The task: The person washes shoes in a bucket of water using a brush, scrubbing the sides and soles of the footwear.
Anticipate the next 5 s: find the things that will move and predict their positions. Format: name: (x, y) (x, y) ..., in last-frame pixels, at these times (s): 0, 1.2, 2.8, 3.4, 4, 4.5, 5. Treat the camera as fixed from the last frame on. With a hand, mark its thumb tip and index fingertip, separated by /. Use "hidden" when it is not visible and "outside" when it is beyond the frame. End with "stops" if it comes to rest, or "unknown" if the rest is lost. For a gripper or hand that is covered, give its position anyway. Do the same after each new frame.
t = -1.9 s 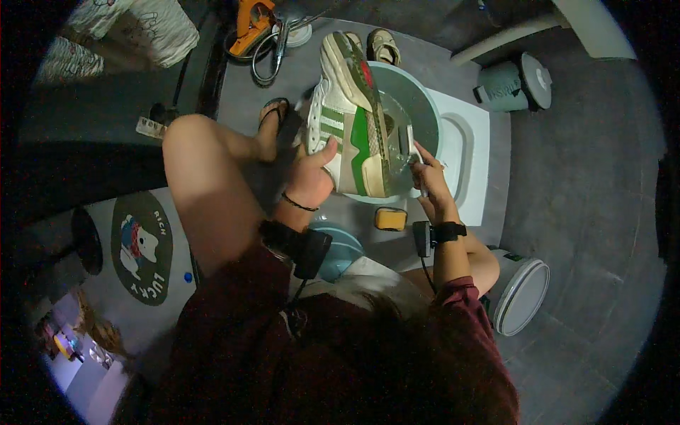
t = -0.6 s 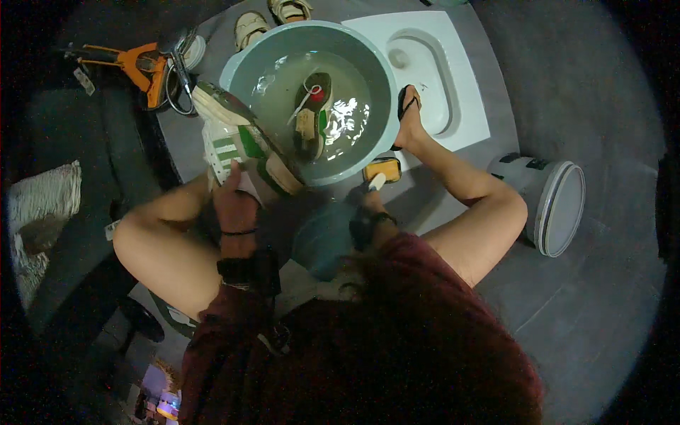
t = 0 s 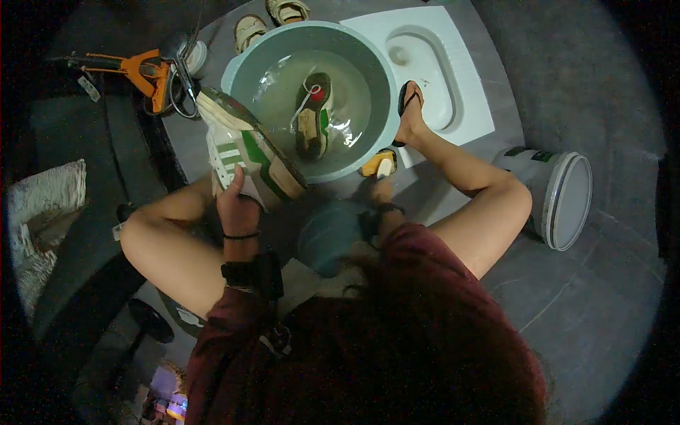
white and green sneaker: (246, 149) (256, 139) (273, 143) (287, 139) (281, 141) (277, 139) (287, 125)
white scrub brush with blue grip: (384, 170) (377, 168) (337, 143) (342, 177) (288, 148) (294, 153) (311, 190)
left hand: (239, 164)/(236, 148) (242, 158)/(245, 143) (256, 145)/(265, 123) (262, 138)/(278, 127) (275, 137)/(289, 127) (268, 139)/(281, 128) (255, 135)/(271, 123)
right hand: (420, 79)/(409, 84) (365, 171)/(374, 161) (312, 159)/(326, 151) (345, 198)/(359, 168) (303, 168)/(300, 132) (313, 175)/(306, 140) (321, 206)/(319, 178)

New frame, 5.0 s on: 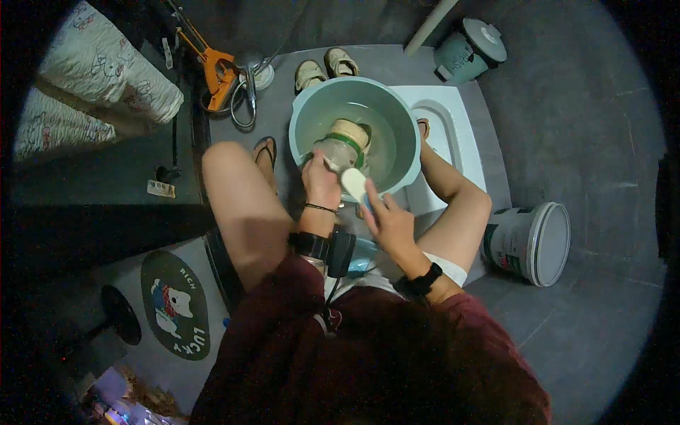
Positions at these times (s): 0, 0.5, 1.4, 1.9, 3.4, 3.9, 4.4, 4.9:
white and green sneaker: (342, 145) (342, 143) (341, 138) (343, 157) (346, 157) (326, 164) (331, 149) (314, 157)
white scrub brush with blue grip: (359, 189) (361, 169) (331, 159) (350, 181) (340, 142) (353, 134) (367, 159) (343, 137)
left hand: (316, 145)/(328, 141) (315, 146)/(328, 138) (307, 139)/(319, 130) (313, 151)/(326, 144) (315, 143)/(352, 131) (327, 147)/(359, 140) (324, 145)/(347, 138) (322, 148)/(339, 143)
right hand: (362, 206)/(369, 178) (364, 184)/(372, 157) (341, 175)/(346, 149) (359, 193)/(362, 169) (352, 166)/(354, 136) (365, 157)/(366, 127) (372, 188)/(371, 158) (348, 154)/(354, 126)

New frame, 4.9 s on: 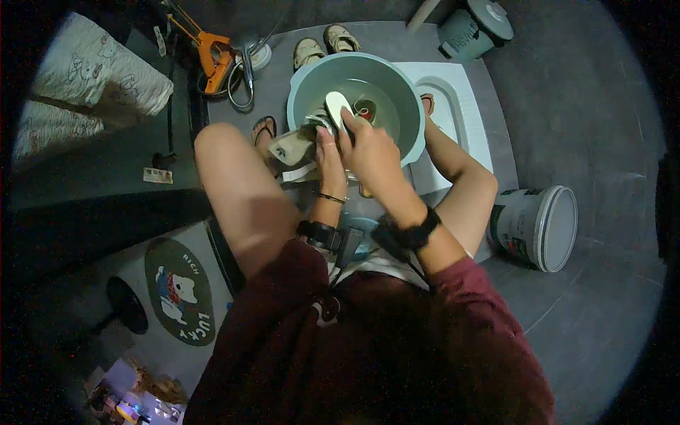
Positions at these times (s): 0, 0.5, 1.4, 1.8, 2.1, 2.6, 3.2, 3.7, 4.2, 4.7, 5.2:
white and green sneaker: (312, 136) (313, 131) (337, 126) (320, 136) (341, 128) (337, 126) (310, 119) (339, 134) (318, 148) (317, 147) (315, 153)
white scrub brush with blue grip: (341, 114) (349, 114) (337, 132) (333, 105) (351, 150) (414, 126) (344, 102) (372, 81) (360, 158) (350, 156) (321, 130)
left hand: (320, 126)/(338, 121) (327, 126)/(338, 123) (296, 120)/(319, 109) (306, 122)/(332, 111) (312, 121)/(337, 112) (299, 118)/(324, 103) (307, 123)/(330, 110) (305, 114)/(324, 106) (294, 130)/(304, 121) (288, 126)/(301, 125) (296, 127)/(307, 125)
right hand: (347, 131)/(353, 103) (351, 135)/(352, 105) (343, 158)/(337, 126) (342, 134)/(340, 102) (349, 179)/(348, 151) (412, 130)/(417, 106) (348, 133)/(342, 95) (368, 111)/(377, 77) (358, 170)/(356, 147) (354, 177)/(347, 155) (331, 155)/(325, 126)

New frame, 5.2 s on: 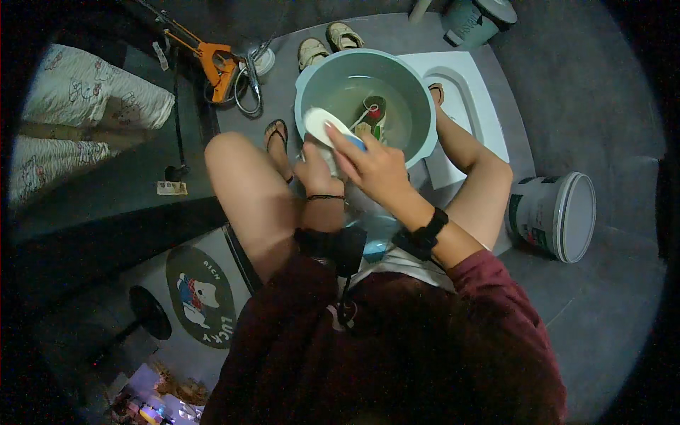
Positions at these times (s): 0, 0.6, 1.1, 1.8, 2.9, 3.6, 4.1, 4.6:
white and green sneaker: (327, 154) (354, 150) (354, 155) (345, 155) (348, 160) (371, 166) (379, 141) (387, 113)
white scrub brush with blue grip: (331, 131) (396, 108) (372, 130) (371, 135) (393, 172) (401, 169) (426, 169) (429, 143)
left hand: (306, 129)/(317, 127) (336, 133)/(338, 137) (337, 138)/(340, 137) (348, 139)/(348, 144) (361, 147)/(353, 151) (369, 152)/(361, 165) (368, 154)/(361, 167) (394, 131)/(373, 128)
right hand: (344, 156)/(334, 127) (394, 128)/(394, 96) (375, 155)/(374, 125) (375, 162)/(371, 130) (394, 192)/(396, 167) (400, 166)/(402, 155) (428, 153)/(416, 166) (412, 153)/(409, 145)

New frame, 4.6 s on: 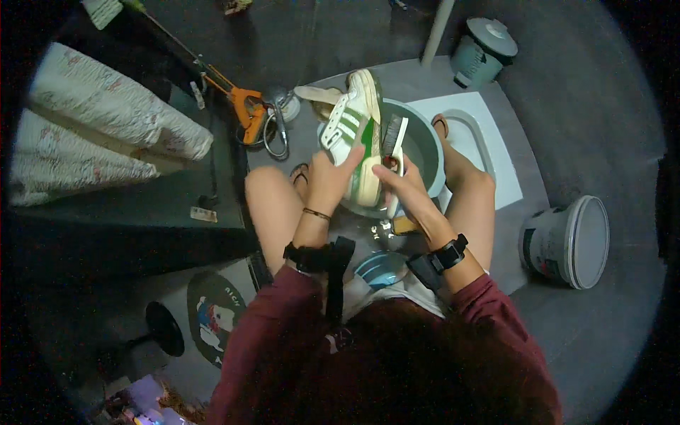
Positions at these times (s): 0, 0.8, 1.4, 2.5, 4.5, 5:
white and green sneaker: (355, 133) (333, 105) (336, 106) (342, 119) (322, 110) (339, 116)
white scrub brush with blue grip: (395, 154) (375, 170) (369, 120) (372, 160) (350, 142) (355, 136)
left hand: (358, 145)/(348, 148) (338, 111)/(335, 126) (343, 115)/(340, 128) (328, 124)/(334, 139) (317, 121)/(315, 103) (332, 128)/(333, 112)
right hand: (377, 162)/(381, 160) (372, 185)/(373, 154) (368, 145)/(370, 117) (371, 169)/(375, 142) (351, 160)/(348, 124) (358, 160)/(355, 125)

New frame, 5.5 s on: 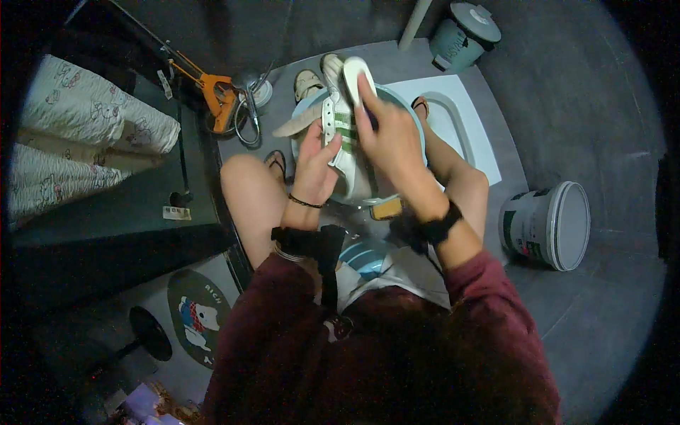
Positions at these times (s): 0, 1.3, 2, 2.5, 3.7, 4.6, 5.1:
white and green sneaker: (346, 136) (360, 150) (368, 137) (374, 137) (371, 124) (347, 134) (346, 138)
white scrub brush with blue grip: (361, 87) (379, 79) (424, 105) (435, 116) (441, 116) (413, 138) (377, 113)
left hand: (340, 132)/(338, 111) (357, 152)/(354, 137) (356, 155)/(354, 142) (358, 159)/(356, 144) (316, 141)/(328, 130) (334, 113)/(350, 113) (333, 114)/(358, 113)
right hand: (360, 110)/(363, 76) (379, 101)/(381, 65) (417, 97)/(411, 99) (422, 102)/(417, 105) (417, 115)/(424, 110) (398, 129)/(401, 131) (376, 119)/(389, 127)

